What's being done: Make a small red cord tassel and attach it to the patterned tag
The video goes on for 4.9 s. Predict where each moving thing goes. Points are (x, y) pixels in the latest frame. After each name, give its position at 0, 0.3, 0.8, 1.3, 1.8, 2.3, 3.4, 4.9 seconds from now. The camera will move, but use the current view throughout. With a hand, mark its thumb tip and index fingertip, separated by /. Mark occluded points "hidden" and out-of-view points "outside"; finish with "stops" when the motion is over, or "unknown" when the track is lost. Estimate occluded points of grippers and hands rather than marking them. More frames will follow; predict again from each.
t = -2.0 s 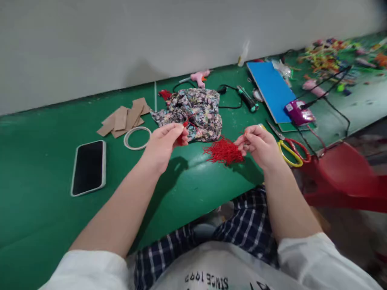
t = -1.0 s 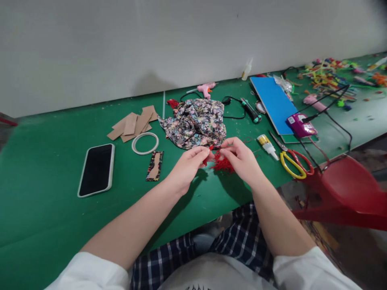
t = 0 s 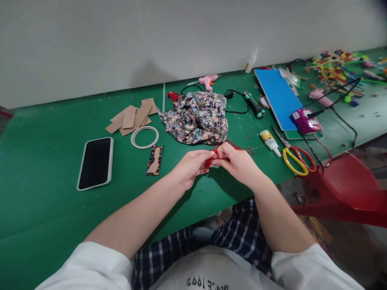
small red cord bundle: (211, 159) (211, 158) (207, 152) (206, 144) (214, 145) (210, 141) hidden (216, 154)
left hand: (217, 152)/(217, 157) (216, 150)/(218, 153) (213, 145)/(213, 148) (208, 141)/(211, 142) (213, 147)/(217, 148) (211, 144)/(212, 144) (220, 166)/(219, 168) (214, 151)/(216, 152)
right hand: (216, 161)/(222, 160) (214, 161)/(219, 157) (221, 153)/(216, 152) (217, 155)/(216, 153) (213, 158)/(210, 149) (219, 156)/(212, 156) (225, 160)/(222, 158) (223, 166)/(218, 162)

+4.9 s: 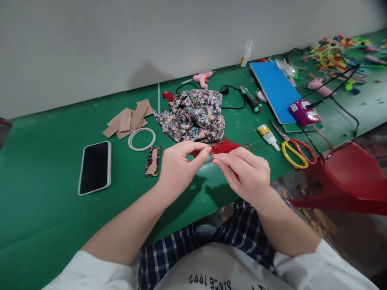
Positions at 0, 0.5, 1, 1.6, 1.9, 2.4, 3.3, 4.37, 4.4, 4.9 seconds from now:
small red cord bundle: (210, 152) (222, 165) (214, 149) (217, 157) (225, 167) (213, 151) (214, 154) (217, 160) stops
left hand: (208, 149)/(211, 151) (219, 170)/(223, 168) (208, 153)/(211, 151) (214, 161)/(215, 159) (219, 173)/(226, 168) (210, 154)/(212, 154) (216, 161)/(216, 165) (214, 159)/(214, 158) (215, 159)/(214, 158) (217, 163)/(223, 161)
right hand: (218, 164)/(213, 161) (223, 155)/(220, 159) (212, 158)/(212, 161) (228, 163)/(222, 159) (223, 158)/(221, 162) (213, 163)/(210, 169) (221, 156)/(217, 157) (217, 150)/(216, 159) (218, 150)/(216, 159) (226, 141)/(221, 151)

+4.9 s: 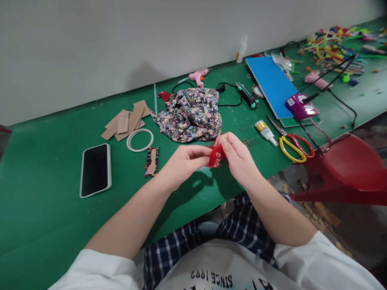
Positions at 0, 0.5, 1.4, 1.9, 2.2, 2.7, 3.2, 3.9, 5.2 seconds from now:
small red cord bundle: (215, 156) (209, 159) (191, 171) (187, 173) (186, 173) hidden hidden hidden (189, 178)
single red cord strand: hidden hidden hidden hidden hidden hidden hidden (195, 163) (200, 179)
left hand: (214, 160)/(220, 158) (213, 151)/(212, 149) (192, 163)/(184, 154) (195, 169)/(192, 160) (194, 169)/(193, 161) (197, 170)/(196, 162) (197, 169)/(197, 167) (196, 171)/(196, 170) (198, 178)/(198, 178)
right hand: (222, 138)/(217, 148) (216, 149)/(212, 155) (194, 165)/(195, 164) (196, 170)/(197, 170) (195, 170)/(195, 170) (195, 164)/(196, 165) (197, 164)/(197, 166) (196, 165)/(197, 168) (200, 174)/(197, 175)

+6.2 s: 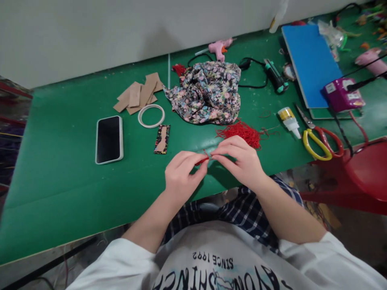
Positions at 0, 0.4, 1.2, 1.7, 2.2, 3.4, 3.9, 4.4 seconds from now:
small red cord bundle: (201, 161) (208, 161) (206, 162) (210, 171) (210, 165) (210, 166) (213, 167) (217, 164)
single red cord strand: (209, 155) (210, 155) (219, 166) (221, 177) (221, 167) (222, 169) (222, 173) (224, 162)
left hand: (206, 161)/(207, 158) (209, 163)/(211, 158) (213, 163)/(213, 163) (216, 175)/(220, 174) (213, 170)/(215, 165) (214, 171)/(216, 169) (216, 172)/(218, 168) (220, 169)/(219, 164)
right hand: (215, 158)/(211, 156) (215, 155)/(214, 159) (229, 147)/(223, 151) (223, 170)/(216, 165) (226, 166)/(217, 161) (231, 166)/(226, 167) (228, 171)/(222, 173) (231, 166)/(226, 163)

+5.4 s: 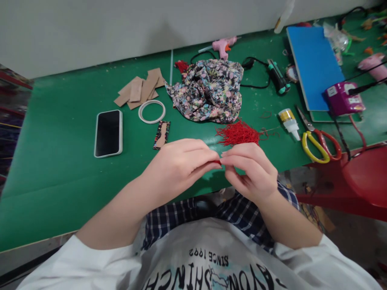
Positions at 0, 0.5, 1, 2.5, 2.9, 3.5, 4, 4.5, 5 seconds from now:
single red cord strand: hidden hidden hidden hidden (224, 167) (221, 173) (228, 173) (230, 176) (227, 164)
left hand: (220, 165)/(218, 163) (220, 166)/(220, 162) (219, 165)/(219, 163) (222, 163)/(223, 162) (222, 163)/(223, 161) (220, 159)/(220, 159) (223, 162)/(222, 160) (227, 172)/(223, 174) (223, 164)/(223, 163)
right hand: (227, 165)/(219, 163) (228, 163)/(222, 160) (229, 163)/(221, 162) (229, 162)/(224, 158) (233, 162)/(222, 159) (226, 168)/(219, 161) (231, 161)/(226, 160) (228, 162)/(225, 161) (231, 166)/(228, 167)

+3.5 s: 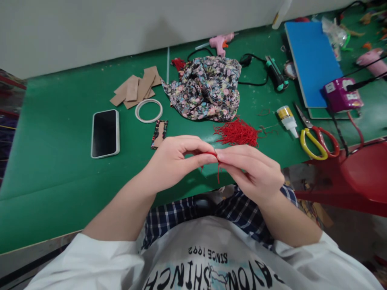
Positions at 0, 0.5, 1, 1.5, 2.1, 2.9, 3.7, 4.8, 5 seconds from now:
small red cord bundle: (211, 155) (213, 156) (213, 166) (217, 160) (222, 164) (216, 162) (224, 157) (221, 151) (221, 152)
single red cord strand: (218, 172) (226, 172) (228, 175) (224, 162) (230, 167) (227, 166) hidden hidden hidden
left hand: (217, 158)/(217, 158) (220, 161)/(220, 159) (224, 170)/(221, 173) (220, 163)/(221, 162) (222, 169)/(224, 164) (209, 170)/(218, 160) (215, 168)/(227, 155) (216, 156)/(217, 154) (214, 155)/(218, 153)
right hand: (224, 166)/(216, 160) (229, 160)/(224, 158) (226, 161)/(222, 160) (228, 165)/(225, 166) (238, 176)/(233, 177) (240, 174)/(236, 169) (225, 159)/(223, 161) (226, 150)/(225, 150) (227, 150)/(225, 151)

